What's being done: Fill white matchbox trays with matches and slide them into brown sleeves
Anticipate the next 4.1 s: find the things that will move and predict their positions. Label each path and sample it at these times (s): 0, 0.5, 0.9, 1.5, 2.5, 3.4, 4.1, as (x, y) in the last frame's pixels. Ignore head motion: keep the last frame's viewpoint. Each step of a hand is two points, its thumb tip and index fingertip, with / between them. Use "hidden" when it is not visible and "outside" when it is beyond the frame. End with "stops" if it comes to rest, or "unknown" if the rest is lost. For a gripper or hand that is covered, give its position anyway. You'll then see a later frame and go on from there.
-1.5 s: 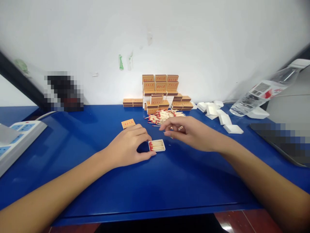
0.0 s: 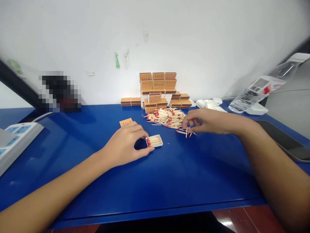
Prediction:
red-tipped match: (187, 132) (161, 136) hidden hidden hidden hidden hidden
red-tipped match: hidden hidden hidden hidden hidden (183, 130) (157, 142)
right hand: (189, 131)/(185, 131) (169, 136)/(170, 137) (171, 133)/(172, 136) (175, 134)/(177, 136) (189, 137)/(189, 133) (185, 131)/(188, 131) (161, 143)/(164, 144)

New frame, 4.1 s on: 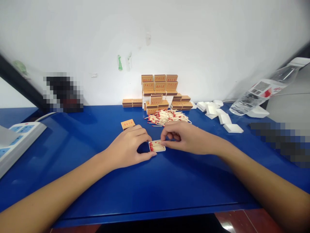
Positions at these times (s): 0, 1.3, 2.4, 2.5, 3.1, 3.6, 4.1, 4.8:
red-tipped match: hidden hidden (166, 140) (165, 136) (156, 138) (155, 139) hidden hidden
red-tipped match: hidden (193, 127) (193, 127) (193, 127) (193, 127) (193, 127) (193, 127) (197, 122)
right hand: (162, 143)/(165, 145) (160, 146)/(162, 148) (168, 139)/(172, 141) (167, 136)/(172, 138) (157, 136)/(160, 138) (156, 138)/(158, 139) (196, 127)/(200, 126) (198, 126)/(195, 123)

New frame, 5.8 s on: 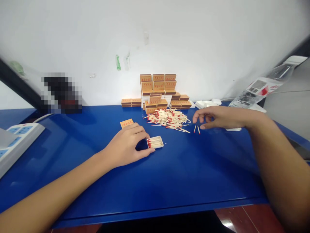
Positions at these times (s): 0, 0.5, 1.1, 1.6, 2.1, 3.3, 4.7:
red-tipped match: (199, 129) (192, 128) (156, 142) hidden hidden hidden hidden
right hand: (199, 129)/(195, 126) (197, 131)/(198, 131) (161, 142)/(162, 143) (159, 142)/(160, 145) (159, 145)/(158, 150) (181, 130)/(187, 131) (170, 135)/(164, 139)

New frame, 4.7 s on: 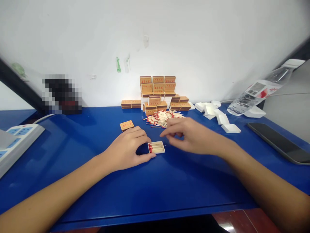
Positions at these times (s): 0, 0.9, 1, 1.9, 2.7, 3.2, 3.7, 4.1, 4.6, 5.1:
red-tipped match: hidden (177, 131) (177, 131) (158, 144) hidden hidden hidden hidden hidden hidden
red-tipped match: hidden hidden hidden hidden (168, 136) (159, 140) hidden hidden hidden hidden
left hand: (155, 154)/(151, 147) (154, 152)/(150, 144) (154, 152)/(150, 144) (157, 155)/(153, 147) (155, 145)/(155, 147) (159, 157)/(156, 145) (157, 156)/(153, 147) stops
right hand: (170, 137)/(163, 141) (180, 133)/(185, 135) (178, 134)/(185, 135) (167, 146)/(167, 147) (171, 136)/(175, 139) (164, 143)/(166, 143) (158, 143)/(162, 145) (160, 143)/(161, 147) (156, 146)/(160, 147) (160, 144)/(158, 148)

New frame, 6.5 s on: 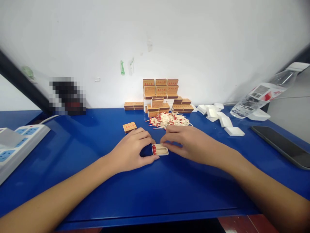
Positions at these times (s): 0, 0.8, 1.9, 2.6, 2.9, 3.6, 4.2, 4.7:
white tray filled with matches: (160, 150) (159, 149) (161, 132) (162, 132) (161, 132) (160, 127) hidden hidden
brown matchbox sleeve: (129, 127) (130, 127) (146, 132) (146, 132) (147, 132) (150, 127) (152, 126) (140, 114)
left hand: (159, 156)/(157, 148) (130, 125)/(136, 121) (144, 138)/(148, 128) (144, 137)/(148, 128) (145, 138)/(149, 128) (149, 136)/(149, 123) (154, 138)/(150, 119) (137, 118)/(138, 110)
right hand: (165, 143)/(163, 146) (169, 152)/(167, 141) (167, 138)/(164, 130) (169, 138)/(163, 129) (167, 138)/(163, 129) (160, 134)/(155, 124) (154, 145)/(150, 119) (158, 138)/(152, 119)

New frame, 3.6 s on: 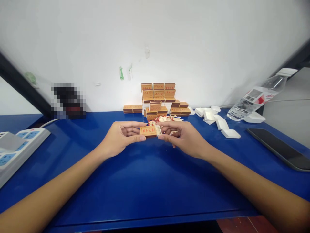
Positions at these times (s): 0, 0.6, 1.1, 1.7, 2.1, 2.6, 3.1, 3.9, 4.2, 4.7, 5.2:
brown matchbox sleeve: (148, 131) (149, 130) (138, 118) (136, 104) stops
empty white tray: hidden hidden hidden hidden hidden hidden (209, 115) (158, 147) stops
left hand: (147, 140)/(147, 126) (152, 141)/(148, 123) (135, 122)/(137, 113) (135, 106)/(134, 101) (134, 106)/(134, 102) (136, 108)/(138, 102) (137, 129)/(135, 130) (157, 156)/(151, 140) (157, 154)/(153, 142) (155, 152)/(151, 145) (156, 153)/(153, 146)
right hand: (157, 138)/(153, 128) (151, 148)/(148, 123) (156, 142)/(150, 122) (165, 130)/(160, 130) (165, 130)/(162, 131) (165, 130)/(162, 132) (207, 107)/(214, 111) (164, 148)/(166, 149) (168, 119)/(170, 121) (163, 122)/(166, 122) (164, 122)/(168, 122)

